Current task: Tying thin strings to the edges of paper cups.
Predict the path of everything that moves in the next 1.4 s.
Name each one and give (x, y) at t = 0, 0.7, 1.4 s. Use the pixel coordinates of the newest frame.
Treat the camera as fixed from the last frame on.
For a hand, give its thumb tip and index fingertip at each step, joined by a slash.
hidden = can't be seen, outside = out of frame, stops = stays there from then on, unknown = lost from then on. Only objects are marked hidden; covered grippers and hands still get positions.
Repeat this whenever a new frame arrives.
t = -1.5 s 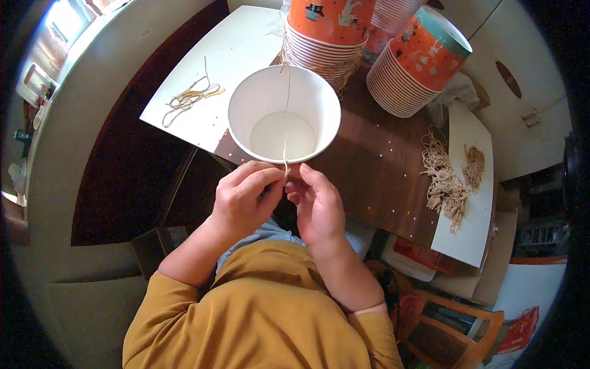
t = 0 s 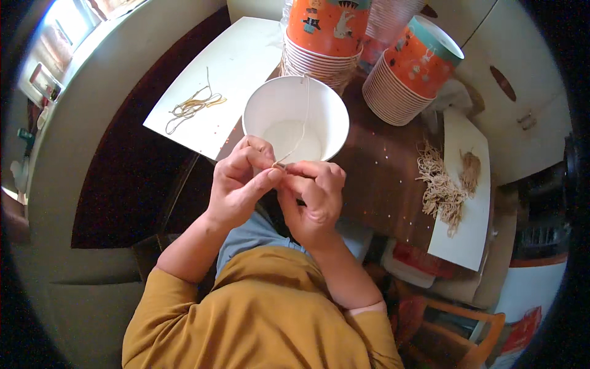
large orange paper cup with white interior: (296, 120) (316, 119) outside
thin beige string: (304, 131) (330, 123) hidden
left hand: (277, 177)/(273, 174) (249, 152)/(247, 157) outside
right hand: (277, 183)/(282, 174) (363, 108)/(387, 82) outside

